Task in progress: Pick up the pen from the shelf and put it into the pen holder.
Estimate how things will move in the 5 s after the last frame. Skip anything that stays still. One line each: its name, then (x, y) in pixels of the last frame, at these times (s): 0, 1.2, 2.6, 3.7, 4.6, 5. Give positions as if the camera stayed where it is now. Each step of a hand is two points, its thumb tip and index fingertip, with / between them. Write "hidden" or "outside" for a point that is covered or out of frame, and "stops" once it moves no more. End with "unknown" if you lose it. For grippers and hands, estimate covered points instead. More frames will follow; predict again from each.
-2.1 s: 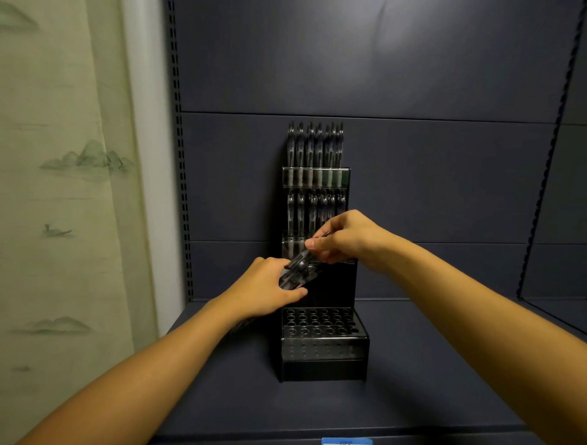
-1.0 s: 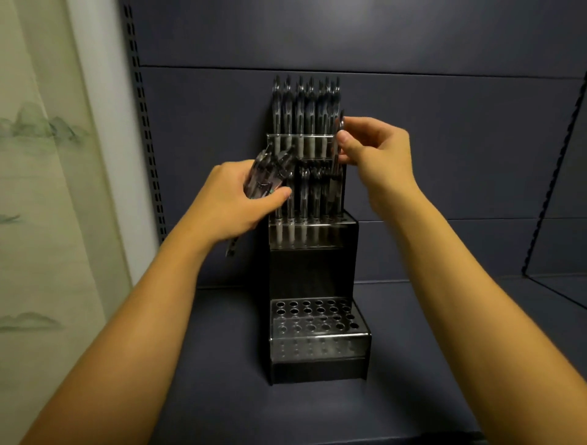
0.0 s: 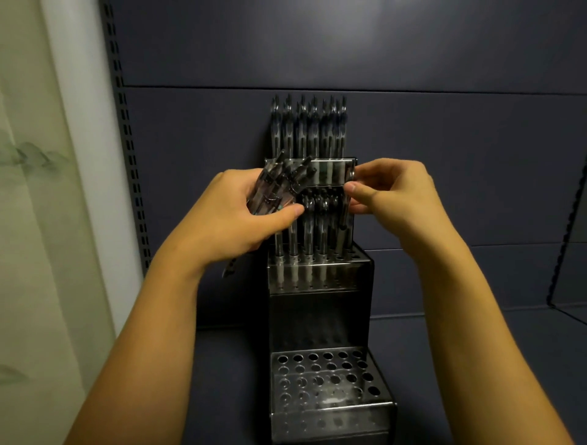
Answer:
bunch of black gel pens: (271, 197) (274, 239) (259, 238) (263, 240) (270, 234) (253, 229)
black gel pen: hidden (292, 222) (367, 186) (350, 231) hidden hidden
black gel pen: hidden hidden hidden hidden (290, 218) (298, 208)
left hand: (301, 206)/(282, 209) (298, 257)/(283, 254) (284, 255)/(266, 253) (288, 258)/(273, 256) (302, 251)/(288, 245) (285, 245)/(262, 246)
right hand: (346, 185)/(351, 175) (305, 205)/(310, 202) (385, 158)/(380, 150) (348, 211)/(355, 202) (300, 220)/(306, 229) (331, 188)/(328, 195)

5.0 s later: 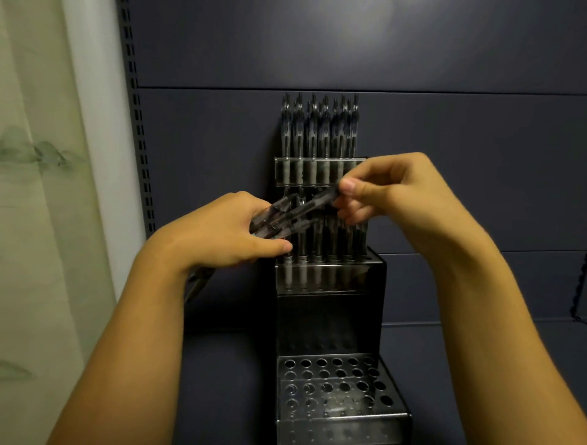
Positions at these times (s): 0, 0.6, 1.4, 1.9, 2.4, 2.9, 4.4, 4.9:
bunch of black gel pens: (261, 228) (237, 229) (218, 247) (215, 253) (210, 268) (226, 264) (217, 290) (228, 283)
black gel pen: (307, 206) (350, 174) (296, 200) (291, 218) (287, 241) hidden hidden hidden
black gel pen: hidden hidden hidden hidden hidden (260, 232) (299, 240) (303, 245)
left hand: (294, 244)/(270, 245) (271, 247)/(246, 245) (256, 259)/(228, 258) (255, 254)/(226, 255) (254, 269)/(222, 272) (277, 264)/(265, 269) (270, 267)/(257, 282) (280, 256)/(272, 268)
right hand: (342, 186)/(338, 193) (378, 140)/(368, 134) (306, 170)/(309, 164) (298, 177)/(301, 174) (289, 215)/(297, 217) (275, 243)/(277, 235) (292, 220)/(311, 225) (297, 225)/(309, 228)

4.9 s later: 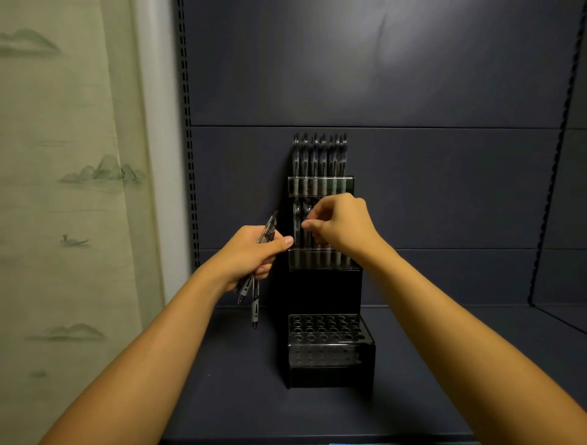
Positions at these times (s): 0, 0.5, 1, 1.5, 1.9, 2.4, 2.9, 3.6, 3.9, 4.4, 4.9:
bunch of black gel pens: (260, 257) (272, 266) (268, 278) (263, 274) (261, 279) (264, 283) (271, 287) (266, 302) (265, 296) stops
black gel pen: hidden (283, 238) (302, 214) (326, 197) (319, 221) (318, 237) hidden hidden hidden hidden hidden
black gel pen: hidden hidden hidden hidden hidden hidden (285, 255) (306, 221) (335, 195) (333, 213) (331, 235)
left hand: (292, 240)/(287, 249) (307, 249)/(304, 257) (307, 251)/(299, 257) (296, 239)/(293, 258) (294, 245)/(291, 263) (298, 249)/(295, 267) (298, 262)/(300, 273) (311, 263)/(302, 274) (308, 256)/(301, 271) (304, 256)/(296, 271) (303, 252)/(295, 267)
right hand: (303, 222)/(311, 224) (298, 232)/(285, 227) (320, 190)/(318, 188) (334, 174)/(329, 169) (324, 197)/(323, 191) (320, 227)/(325, 231) (293, 253)/(286, 246) (317, 197)/(328, 196) (335, 170)/(347, 171) (330, 190)/(342, 196) (327, 213)/(339, 226)

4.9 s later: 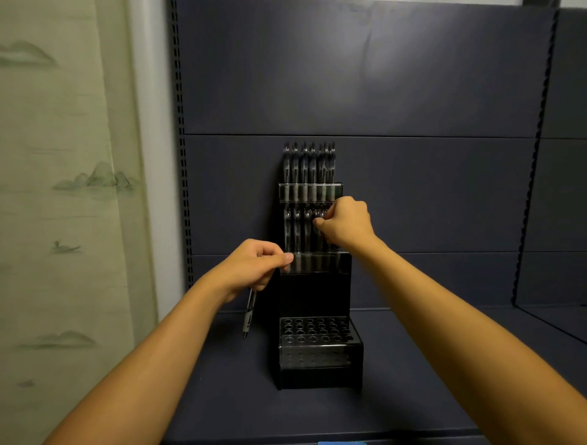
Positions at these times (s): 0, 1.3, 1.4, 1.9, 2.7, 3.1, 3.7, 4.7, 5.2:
black gel pen: hidden (281, 290) (288, 287) (333, 216) (333, 220) (330, 239) hidden hidden hidden
left hand: (292, 256)/(285, 271) (292, 207)/(286, 219) (279, 199)/(272, 212) (267, 252)/(264, 265) (269, 298)/(257, 303) (271, 298)/(260, 302) (270, 310)/(254, 318) (523, 328)/(509, 328) outside
right hand: (316, 218)/(328, 231) (274, 288)/(277, 264) (282, 285)/(282, 269) (323, 196)/(332, 194) (327, 203)/(337, 198) (321, 232)/(334, 230) (352, 271)/(360, 271) outside outside

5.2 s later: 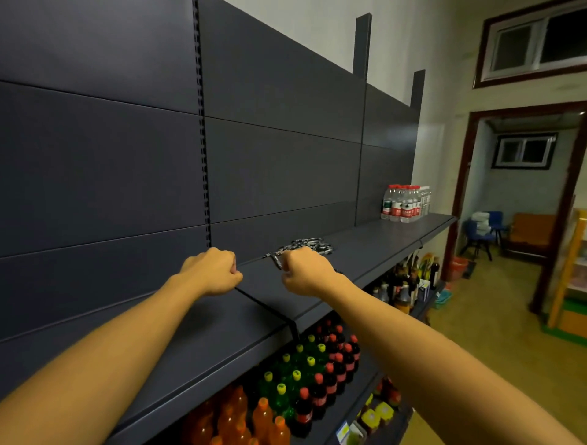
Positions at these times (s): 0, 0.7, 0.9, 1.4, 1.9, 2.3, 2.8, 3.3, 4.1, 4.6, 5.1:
bunch of black gel pens: (307, 247) (307, 247) (307, 247) (307, 247) (307, 247) (307, 247) (306, 252) (300, 252) (298, 248) (293, 243) (280, 238)
black gel pen: hidden hidden hidden hidden hidden hidden hidden hidden hidden (310, 231) (300, 224)
left hand: (237, 273)/(231, 275) (280, 249)/(275, 252) (285, 241)/(280, 243) (303, 237)/(299, 238) (329, 246)/(312, 236) (324, 256)/(310, 244) (325, 254)/(314, 242) (314, 255)/(309, 244) (308, 243)/(309, 235) (297, 238)/(299, 234) (292, 236)/(291, 231)
right hand: (293, 275)/(295, 270) (316, 252)/(316, 248) (319, 240)/(318, 236) (331, 236)/(329, 233) (335, 234)/(332, 233) (327, 233)/(324, 233) (326, 233)/(323, 232) (326, 233)/(323, 232) (328, 231)/(326, 230) (330, 228)/(327, 226) (324, 225)/(321, 224)

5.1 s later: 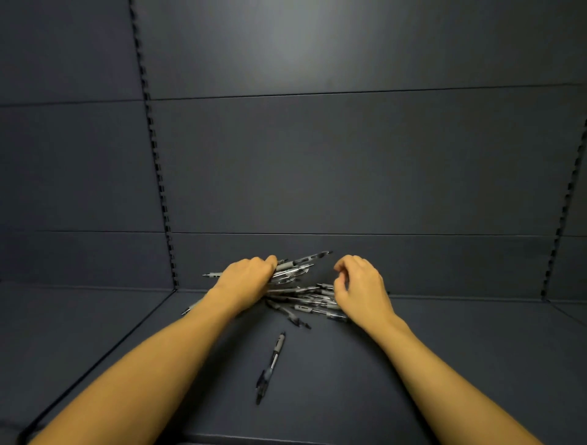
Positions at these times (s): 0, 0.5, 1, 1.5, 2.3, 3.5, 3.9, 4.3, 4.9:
bunch of black gel pens: (273, 273) (170, 286) (48, 310) outside outside outside outside outside outside
black gel pen: (298, 261) (194, 272) (69, 292) outside outside outside outside outside outside
left hand: (264, 278)/(266, 268) (157, 293)/(155, 286) (12, 326)/(10, 313) outside outside outside outside outside outside
right hand: (343, 276)/(338, 272) (250, 283)/(248, 276) (124, 296)/(130, 289) (10, 325)/(22, 314) outside outside outside outside outside

